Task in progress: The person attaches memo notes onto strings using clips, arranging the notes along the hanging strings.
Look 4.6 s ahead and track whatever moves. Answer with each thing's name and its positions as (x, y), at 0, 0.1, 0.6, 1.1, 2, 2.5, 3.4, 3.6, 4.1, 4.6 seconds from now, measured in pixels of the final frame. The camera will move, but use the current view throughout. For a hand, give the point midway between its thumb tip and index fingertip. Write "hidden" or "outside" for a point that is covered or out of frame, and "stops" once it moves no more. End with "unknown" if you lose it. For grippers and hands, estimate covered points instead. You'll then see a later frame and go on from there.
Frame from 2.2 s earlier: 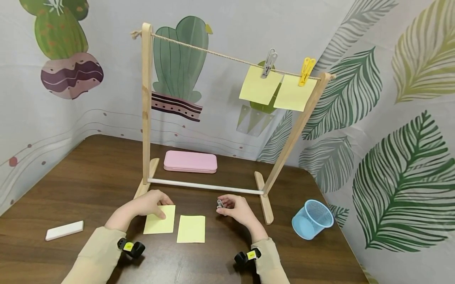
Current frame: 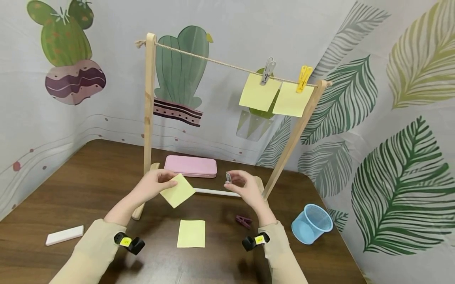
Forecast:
yellow memo note: (178, 191) (180, 185) (195, 160) (210, 127) (225, 87) stops
gray clothespin: (228, 178) (229, 172) (234, 143) (231, 110) (241, 51) (237, 56) (232, 62) stops
left hand: (178, 180) (180, 177) (192, 152) (205, 118) (217, 77) (217, 75) (220, 74) (220, 75) stops
right hand: (227, 180) (229, 174) (232, 143) (231, 108) (241, 41) (237, 45) (233, 52) stops

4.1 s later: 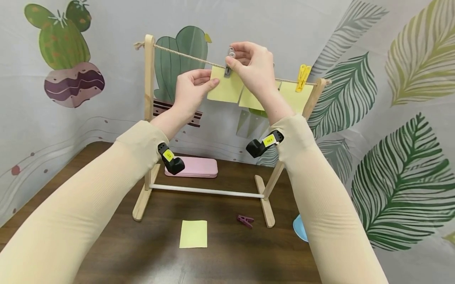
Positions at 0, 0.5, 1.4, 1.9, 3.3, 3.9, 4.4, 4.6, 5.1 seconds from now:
left hand: (218, 75) (216, 78) (199, 109) (192, 137) (201, 202) (202, 215) (201, 225) (200, 227) (199, 228)
right hand: (229, 51) (230, 49) (254, 77) (256, 119) (247, 193) (246, 207) (246, 219) stops

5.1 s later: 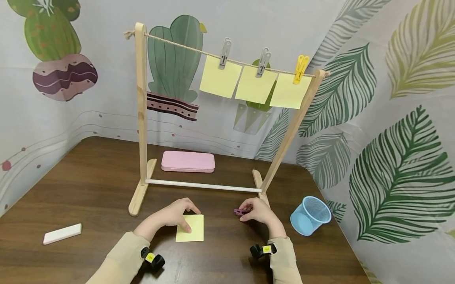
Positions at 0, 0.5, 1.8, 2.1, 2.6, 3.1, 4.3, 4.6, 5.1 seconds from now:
yellow memo note: (190, 228) (189, 227) (188, 226) (188, 226) (186, 225) (185, 225) (187, 218) (186, 214) (184, 203)
purple clothespin: (241, 212) (240, 211) (239, 199) (240, 198) (241, 198) (241, 196) (237, 195) (235, 193) (227, 184)
left hand: (196, 224) (193, 223) (197, 217) (195, 215) (191, 216) (191, 216) (191, 208) (190, 204) (187, 192)
right hand: (241, 216) (242, 214) (242, 198) (242, 194) (243, 194) (242, 195) (238, 194) (234, 192) (227, 181)

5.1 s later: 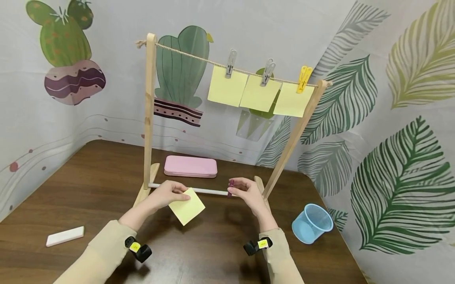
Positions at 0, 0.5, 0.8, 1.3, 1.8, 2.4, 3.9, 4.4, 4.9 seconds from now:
yellow memo note: (187, 207) (185, 179) (185, 160) (188, 134) (188, 103) (189, 80) (187, 77) stops
purple clothespin: (230, 189) (217, 161) (212, 140) (203, 103) (195, 65) (195, 40) (189, 53) stops
left hand: (190, 196) (185, 169) (183, 151) (185, 124) (185, 91) (183, 66) (180, 64) stops
right hand: (230, 185) (215, 157) (211, 137) (202, 101) (194, 58) (195, 32) (188, 41) (187, 40) (190, 38)

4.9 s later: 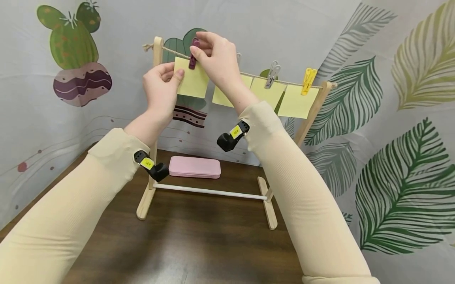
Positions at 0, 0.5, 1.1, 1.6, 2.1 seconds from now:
left hand: (184, 65) (178, 71) (176, 82) (174, 93) (177, 112)
right hand: (194, 40) (195, 40) (203, 43) (219, 67) (232, 102)

